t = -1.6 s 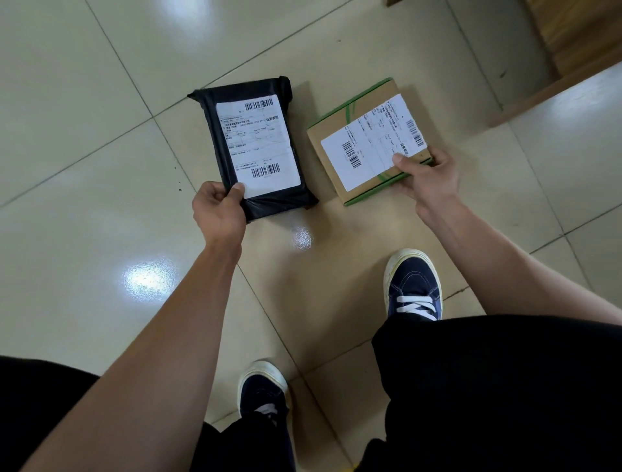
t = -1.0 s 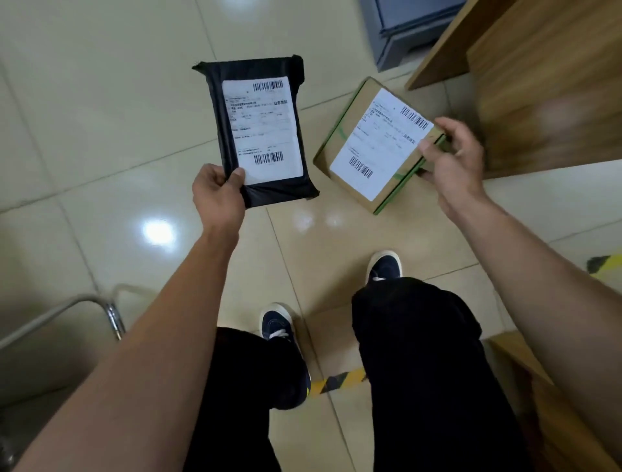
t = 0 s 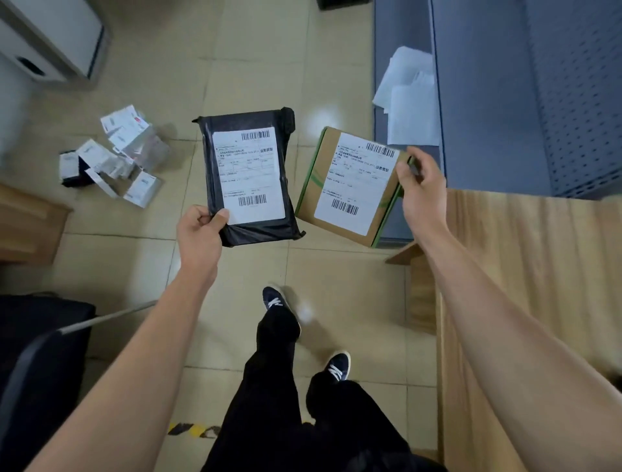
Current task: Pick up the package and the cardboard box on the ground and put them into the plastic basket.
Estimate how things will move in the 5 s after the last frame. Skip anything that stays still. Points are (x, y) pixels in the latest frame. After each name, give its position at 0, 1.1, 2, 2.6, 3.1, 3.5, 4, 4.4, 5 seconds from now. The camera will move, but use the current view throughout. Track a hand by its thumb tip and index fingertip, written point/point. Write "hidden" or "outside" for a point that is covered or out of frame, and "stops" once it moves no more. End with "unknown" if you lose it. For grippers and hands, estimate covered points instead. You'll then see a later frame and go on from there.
black plastic mailer package with white label: (249, 176) outside outside outside outside outside outside outside outside
flat cardboard box with green tape: (353, 186) outside outside outside outside outside outside outside outside
left hand: (225, 211)/(214, 220) outside outside outside outside outside outside outside outside
right hand: (401, 163)/(407, 147) outside outside outside outside outside outside outside outside

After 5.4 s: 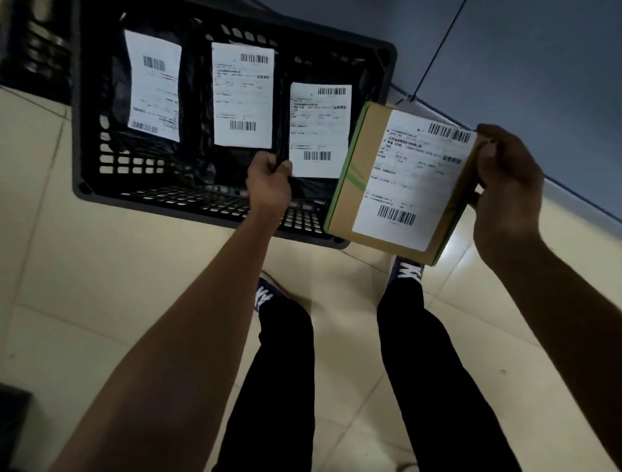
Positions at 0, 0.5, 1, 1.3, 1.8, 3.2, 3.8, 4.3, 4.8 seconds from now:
flat cardboard box with green tape: (406, 182) (402, 192) (384, 193) (376, 190) (66, 205) hidden hidden hidden outside
left hand: (284, 168)/(276, 172) (279, 166)/(272, 152) (310, 207)/(313, 174) (260, 188)/(277, 166) outside unknown
right hand: (491, 152)/(475, 132) (474, 163)/(462, 147) (463, 163)/(449, 147) (471, 139)/(450, 123) unknown

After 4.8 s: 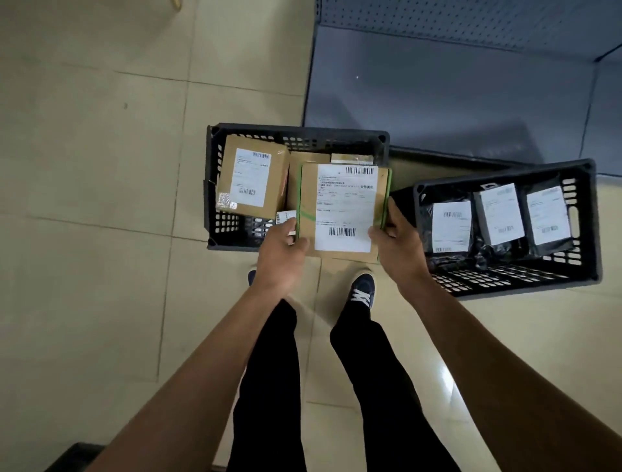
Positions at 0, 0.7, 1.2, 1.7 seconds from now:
flat cardboard box with green tape: (343, 211) (337, 179) (346, 178) (348, 181)
left hand: (311, 235)/(304, 221) (311, 190)/(314, 184) (326, 192)/(330, 185) (327, 199)/(328, 188)
right hand: (374, 231)/(378, 197) (352, 192)/(352, 186) (350, 192)/(357, 184) (352, 221)/(351, 204)

